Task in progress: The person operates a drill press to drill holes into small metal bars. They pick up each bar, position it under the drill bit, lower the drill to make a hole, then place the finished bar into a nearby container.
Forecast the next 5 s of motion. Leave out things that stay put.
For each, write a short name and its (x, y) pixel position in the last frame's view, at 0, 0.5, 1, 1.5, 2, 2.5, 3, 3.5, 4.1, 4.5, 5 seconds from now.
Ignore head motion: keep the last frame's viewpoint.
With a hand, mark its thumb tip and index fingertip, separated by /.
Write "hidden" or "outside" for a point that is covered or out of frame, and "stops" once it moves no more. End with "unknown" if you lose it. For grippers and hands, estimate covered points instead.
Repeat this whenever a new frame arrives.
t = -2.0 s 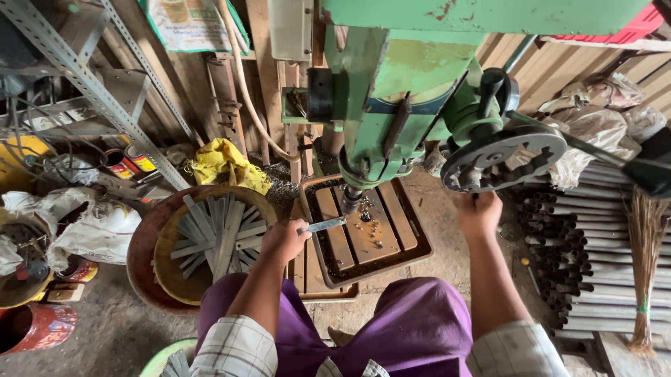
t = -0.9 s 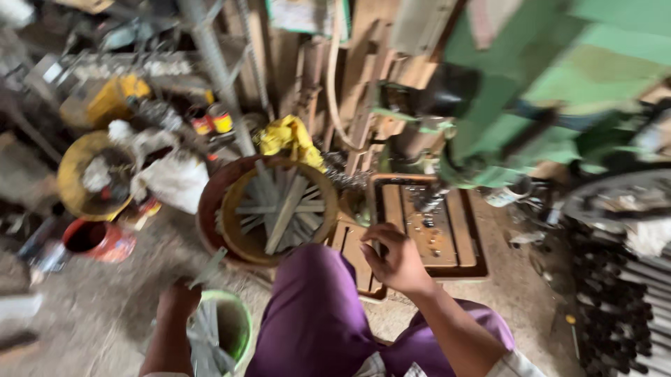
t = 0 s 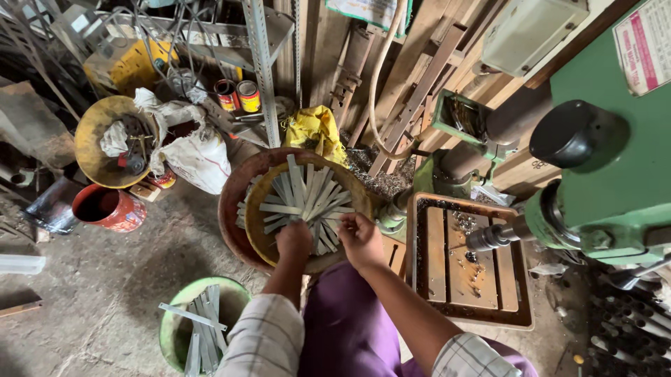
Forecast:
flat gray metal bar: (311, 199) (401, 244) (446, 260) (450, 261) (450, 262) (448, 262) (451, 265) (448, 264) stops
left hand: (303, 228)/(302, 231) (373, 239)/(356, 228) (410, 245)/(391, 232) (413, 245)/(393, 233) (412, 246)/(392, 239) (412, 246)/(393, 235) (413, 256)/(401, 248) (412, 255)/(403, 248) (413, 254)/(404, 248) stops
right hand: (341, 226)/(341, 221) (524, 289)/(524, 296) outside outside outside (670, 319)/(664, 329) outside/(670, 318) outside outside outside/(664, 309) (665, 304)/(661, 307)

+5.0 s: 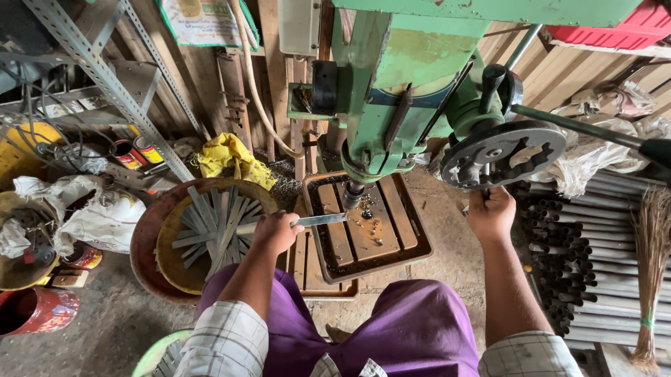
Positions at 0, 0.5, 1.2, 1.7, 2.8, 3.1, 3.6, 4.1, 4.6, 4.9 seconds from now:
flat gray metal bar: (304, 222) (304, 224) (281, 196) (302, 210) (313, 225) stops
drill press feed handle with black knobs: (485, 178) (485, 180) (515, 179) (512, 183) (510, 187) (507, 186) (495, 186) (492, 184) stops
left hand: (301, 227)/(295, 229) (303, 230)/(294, 231) (273, 204)/(271, 200) (301, 217)/(292, 215) (312, 229)/(310, 221) stops
right hand: (475, 186)/(476, 190) (472, 190)/(476, 194) (502, 199)/(502, 199) (499, 204)/(498, 202) (489, 205)/(494, 204) (486, 203)/(489, 203) (484, 192)/(485, 203) (484, 189)/(483, 197) stops

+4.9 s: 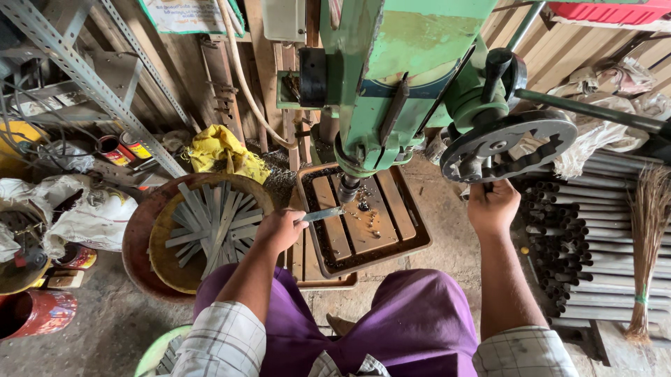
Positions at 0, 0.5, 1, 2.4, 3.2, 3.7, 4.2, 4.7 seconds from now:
flat gray metal bar: (308, 217) (308, 217) (308, 218) (164, 376) hidden hidden hidden hidden
flat gray metal bar: hidden hidden hidden hidden (213, 216) (218, 227) (206, 229) (293, 217)
drill press feed handle with black knobs: (486, 172) (484, 174) (520, 178) hidden (471, 139) stops
left hand: (306, 224)/(304, 215) (306, 223)/(305, 214) (308, 225)/(299, 226) (128, 337)/(115, 337) (214, 251)/(213, 253) (202, 254)/(201, 254) (214, 217)/(212, 218) (298, 212)/(296, 215)
right hand: (477, 176)/(478, 184) (474, 178)/(475, 187) (518, 195)/(529, 182) (222, 274)/(216, 262) (228, 264)/(226, 256) (233, 265)/(231, 259) (234, 271)/(230, 261) (370, 239)/(372, 215)

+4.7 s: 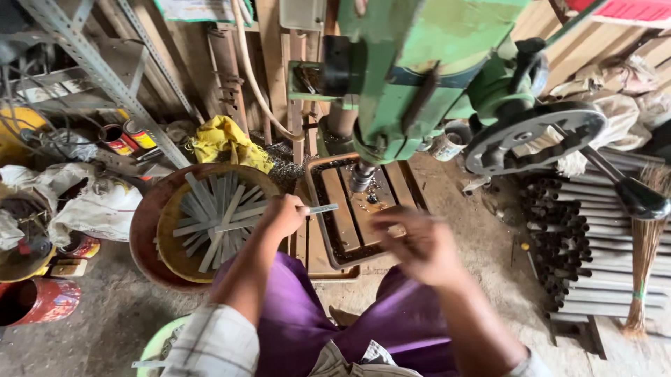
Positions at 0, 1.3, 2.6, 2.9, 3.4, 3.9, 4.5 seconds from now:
flat gray metal bar: (300, 213) (317, 211) stops
drill press feed handle with black knobs: (598, 160) (510, 172) (509, 170) (505, 169) (503, 169) stops
left hand: (305, 208)/(303, 211) (326, 206)/(313, 209) (326, 207)/(313, 209) (324, 208)/(310, 210) (315, 210)/(302, 211) stops
right hand: (383, 233)/(387, 210) (503, 179)/(497, 184) (496, 173)/(492, 156) (496, 171)/(496, 151) (496, 172)/(495, 154) (493, 170)/(494, 154) (494, 172)/(499, 149)

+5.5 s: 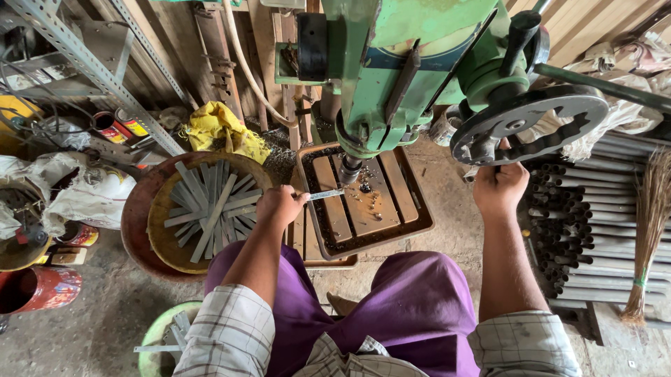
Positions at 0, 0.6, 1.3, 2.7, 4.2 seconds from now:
flat gray metal bar: (306, 198) (305, 200) (271, 184) (308, 197) (304, 197)
drill press feed handle with black knobs: (497, 155) (515, 157) (531, 146) (527, 141) (504, 141)
left hand: (309, 196)/(295, 200) (309, 197)/(293, 202) (269, 184)/(271, 187) (303, 199)/(306, 193) (300, 199)/(305, 194)
right hand: (493, 155)/(495, 132) (506, 164)/(500, 166) (522, 163)/(525, 157) (520, 156)/(520, 145) (499, 154)/(497, 148)

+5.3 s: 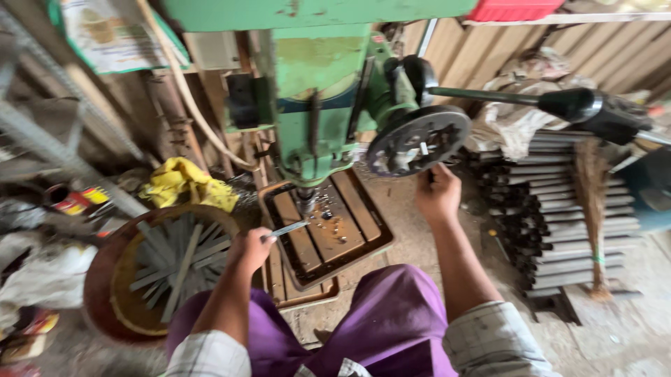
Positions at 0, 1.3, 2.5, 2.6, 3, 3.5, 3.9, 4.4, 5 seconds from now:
flat gray metal bar: (274, 235) (274, 233) (236, 247) (223, 250) (155, 349) hidden hidden hidden hidden
flat gray metal bar: (182, 272) (182, 272) (182, 272) (182, 272) (182, 272) (182, 272) (175, 254) (197, 239) (265, 235)
drill press feed handle with black knobs: (427, 159) (421, 156) (445, 152) (444, 150) (440, 160) (486, 140) (486, 140) (486, 140) (497, 145)
left hand: (274, 235)/(272, 231) (272, 236)/(272, 234) (255, 239)/(253, 238) (241, 239)/(239, 237) (161, 339)/(150, 339) (186, 283)/(171, 273) (195, 298)/(187, 297) (215, 224)/(214, 224) (264, 243)/(256, 238)
right hand: (422, 168)/(420, 166) (419, 165)/(419, 160) (443, 171)/(455, 155) (439, 172)/(451, 157) (465, 178)/(459, 174) (240, 274)/(233, 268) (244, 265)/(240, 260) (297, 248)/(289, 240) (545, 155)/(536, 150)

